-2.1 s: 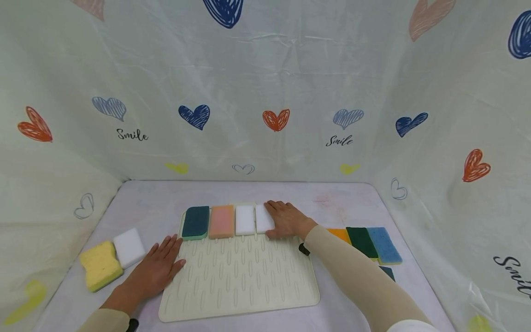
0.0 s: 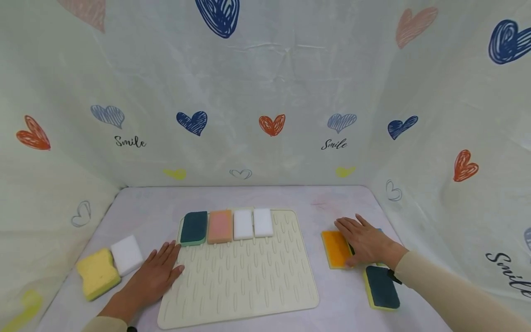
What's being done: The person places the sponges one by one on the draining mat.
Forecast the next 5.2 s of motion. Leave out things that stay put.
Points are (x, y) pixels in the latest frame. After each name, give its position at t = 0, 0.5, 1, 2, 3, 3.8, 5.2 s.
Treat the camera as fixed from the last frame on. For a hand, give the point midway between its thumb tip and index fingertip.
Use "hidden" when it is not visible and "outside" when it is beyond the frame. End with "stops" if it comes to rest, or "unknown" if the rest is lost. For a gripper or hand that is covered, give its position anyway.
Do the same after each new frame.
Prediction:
orange scouring sponge: (337, 249) (339, 249) (340, 250) (320, 219) (290, 220) (284, 223) (285, 222)
right hand: (339, 246) (340, 250) (339, 253) (319, 220) (290, 221) (284, 224) (312, 224)

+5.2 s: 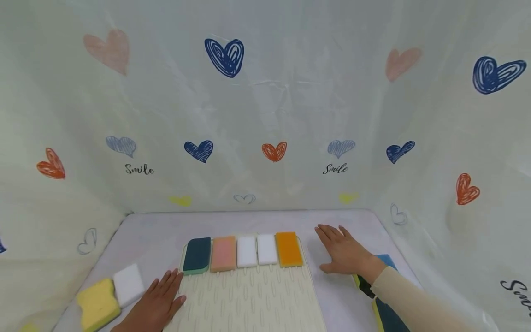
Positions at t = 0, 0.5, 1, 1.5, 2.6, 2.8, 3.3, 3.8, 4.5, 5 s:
dark green and yellow sponge: (365, 285) (365, 285) (365, 285) (365, 285) (369, 272) (369, 272) (362, 258) (345, 247) (298, 248) (248, 267)
right hand: (317, 250) (357, 253) (372, 268) (372, 273) (366, 275) (366, 277) (358, 261) (346, 250) (303, 249) (250, 270)

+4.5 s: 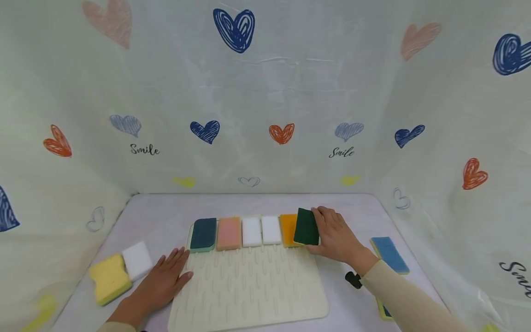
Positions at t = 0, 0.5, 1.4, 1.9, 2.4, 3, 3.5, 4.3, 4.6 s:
dark green and yellow sponge: (307, 228) (257, 245) (198, 288) stops
right hand: (308, 230) (256, 249) (195, 292) (192, 293) (193, 293) (192, 292) (194, 290) (266, 255) (313, 240)

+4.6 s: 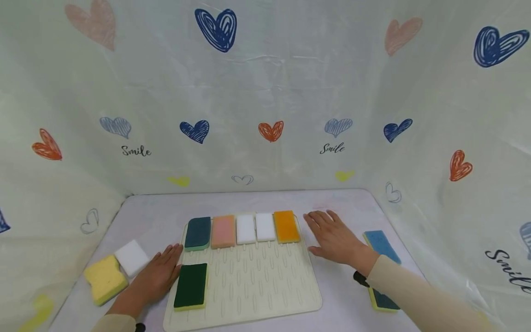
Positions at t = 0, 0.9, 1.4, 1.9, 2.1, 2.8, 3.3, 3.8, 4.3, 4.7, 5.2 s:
light blue and yellow sponge: (382, 246) (382, 246) (381, 248) (381, 247) (382, 247) (373, 237) (352, 230) (329, 229) (307, 232) (287, 239) (256, 252)
right hand: (305, 235) (378, 242) (389, 250) (386, 250) (386, 251) (375, 240) (353, 232) (330, 230) (307, 233) (287, 242) (255, 255)

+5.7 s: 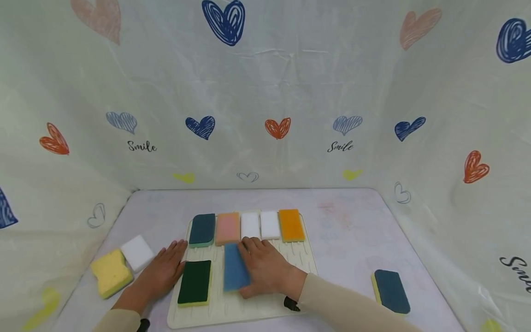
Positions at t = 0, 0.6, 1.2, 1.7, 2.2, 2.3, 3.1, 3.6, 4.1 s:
light blue and yellow sponge: (237, 267) (227, 279) stops
right hand: (234, 269) (224, 281) (223, 282) (226, 278) (265, 265) (274, 262) (368, 282) (393, 293) (391, 293)

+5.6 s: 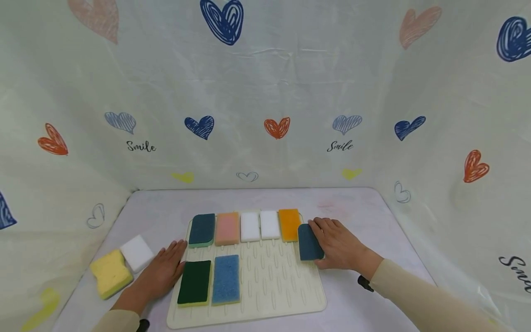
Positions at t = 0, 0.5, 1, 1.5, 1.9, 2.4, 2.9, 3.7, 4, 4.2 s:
dark teal and yellow sponge: (310, 243) (281, 253) (259, 270) (254, 274) stops
right hand: (310, 244) (281, 255) (257, 271) (252, 275) (251, 275) (251, 275) (283, 251) (307, 248) stops

